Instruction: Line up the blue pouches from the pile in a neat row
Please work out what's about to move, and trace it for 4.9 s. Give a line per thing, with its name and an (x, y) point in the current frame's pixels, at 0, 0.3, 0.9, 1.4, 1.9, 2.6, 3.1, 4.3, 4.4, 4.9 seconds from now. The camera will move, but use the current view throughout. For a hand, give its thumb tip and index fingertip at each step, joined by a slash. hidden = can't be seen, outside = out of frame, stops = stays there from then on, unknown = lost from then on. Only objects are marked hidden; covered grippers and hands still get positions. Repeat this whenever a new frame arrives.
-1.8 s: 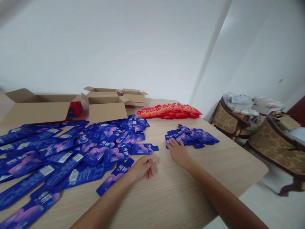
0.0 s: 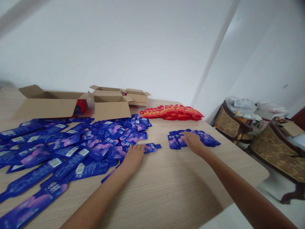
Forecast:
blue pouch: (148, 148) (148, 141) (156, 145) (162, 139) (179, 140) (177, 138) (173, 139) stops
blue pouch: (112, 174) (112, 174) (112, 174) (112, 174) (120, 179) (123, 172) (144, 148) (150, 140) (155, 135) (178, 139)
blue pouch: (119, 153) (119, 153) (119, 153) (119, 153) (119, 153) (119, 153) (119, 153) (119, 153) (119, 153) (133, 154)
left hand: (141, 155)/(146, 147) (143, 144)/(145, 146) (154, 147)/(156, 159) (153, 149)/(152, 159) (132, 171)/(133, 158) (133, 163)/(133, 159) (140, 138)/(142, 142) (155, 149)/(153, 152) (150, 147)/(147, 154) (127, 162)/(133, 149)
right hand: (182, 138)/(180, 134) (164, 139)/(162, 135) (160, 144)/(159, 148) (166, 141)/(167, 147) (180, 142)/(181, 142) (173, 147)/(169, 142) (147, 154)/(144, 156) (156, 147)/(157, 153) (163, 143)/(163, 149) (181, 140)/(180, 143)

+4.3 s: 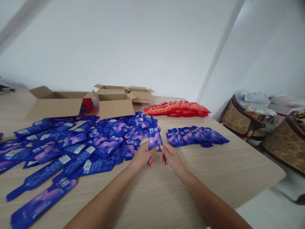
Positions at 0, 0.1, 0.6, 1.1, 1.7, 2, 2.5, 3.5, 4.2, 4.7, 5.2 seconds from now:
blue pouch: (154, 137) (159, 133) (184, 136) stops
blue pouch: (131, 151) (131, 151) (137, 152) (145, 138) (159, 136) (152, 143) (154, 146) hidden hidden (189, 136) (189, 136)
blue pouch: hidden hidden hidden hidden hidden hidden hidden (137, 144) (145, 150) (152, 158) (158, 148)
left hand: (160, 146)/(158, 149) (154, 144)/(152, 151) (132, 159)/(138, 146) (144, 138)/(143, 142) (158, 142)/(156, 143) (157, 144)/(156, 144) (155, 142)/(154, 154) (142, 149)/(139, 138) (146, 154)/(143, 143) (157, 157)/(158, 152) (163, 153)/(162, 158)
right hand: (161, 145)/(162, 151) (167, 140)/(168, 147) (186, 137)/(185, 140) (159, 147)/(157, 149) (158, 147)/(161, 156) (155, 158)/(160, 159) (158, 147)/(158, 154) unknown

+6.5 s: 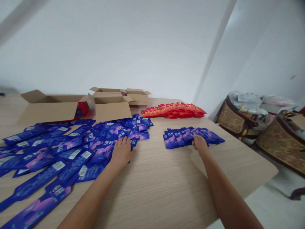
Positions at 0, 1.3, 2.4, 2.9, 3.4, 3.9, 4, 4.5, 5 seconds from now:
blue pouch: (129, 144) (152, 145) (197, 135) stops
blue pouch: hidden hidden (127, 146) (132, 147) (142, 147) (147, 143) (147, 143) (152, 141) (204, 128)
left hand: (133, 148)/(129, 139) (147, 140)/(145, 141) (130, 147)/(126, 150) (133, 163)/(133, 147) (144, 161)/(144, 146) (147, 142)/(147, 147) (149, 141)/(148, 145) (157, 150)/(153, 157) (148, 147)/(146, 155)

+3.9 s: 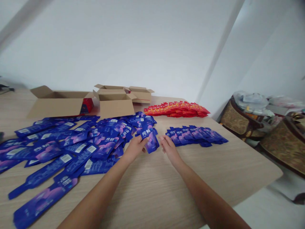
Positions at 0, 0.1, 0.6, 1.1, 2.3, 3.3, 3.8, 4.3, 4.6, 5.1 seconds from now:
blue pouch: (150, 139) (151, 140) (155, 138) (207, 127) (206, 133) stops
blue pouch: (148, 132) (148, 132) (148, 132) (148, 132) (145, 137) (152, 138) (186, 118) (209, 133) stops
left hand: (150, 139)/(150, 144) (152, 138)/(151, 142) (160, 147)/(156, 153) (151, 144)/(149, 151) (143, 146)/(140, 140) (157, 149)/(154, 150) (152, 145)/(151, 155) (153, 147)/(151, 154) (151, 146)/(151, 154) (146, 140)/(148, 148)
right hand: (160, 139)/(158, 141) (155, 144)/(154, 146) (160, 139)/(159, 147) (214, 129)/(209, 134) (146, 139)/(148, 135) (156, 141)/(156, 136) (191, 125)/(190, 130) (212, 133)/(211, 136) (179, 126)/(178, 123) (143, 132)/(140, 128)

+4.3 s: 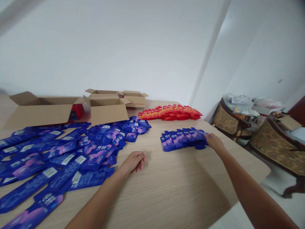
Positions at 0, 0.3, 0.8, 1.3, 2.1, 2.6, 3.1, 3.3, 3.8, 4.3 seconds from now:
blue pouch: (131, 137) (131, 137) (129, 138) (140, 151) (187, 125) (197, 130) (206, 134) (203, 131) stops
blue pouch: hidden hidden hidden hidden (139, 141) (139, 141) (138, 142) (143, 146) stops
left hand: (147, 153)/(147, 161) (146, 152)/(146, 161) (141, 147)/(143, 155) (145, 148)/(145, 154) (150, 157)/(149, 156) (151, 155)/(149, 157) (140, 154)/(138, 144) (146, 159)/(145, 150) (143, 155)/(142, 146) (148, 152)/(146, 155)
right hand: (205, 135)/(205, 139) (174, 130)/(173, 127) (138, 138)/(135, 133) (146, 153)/(145, 150) (193, 128)/(191, 134) unknown

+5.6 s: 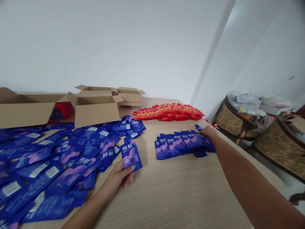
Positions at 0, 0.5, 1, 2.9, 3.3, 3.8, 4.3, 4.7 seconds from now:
blue pouch: hidden (207, 134) (210, 141) (212, 143) stops
blue pouch: (131, 155) (130, 156) (130, 159) (220, 144) (218, 144) (217, 147) stops
left hand: (136, 166)/(132, 169) (137, 167)/(132, 170) (136, 169)/(132, 171) (146, 174)/(142, 190) (146, 175)/(142, 190) (146, 175)/(142, 190) (116, 152)/(118, 158) (114, 153)/(117, 158)

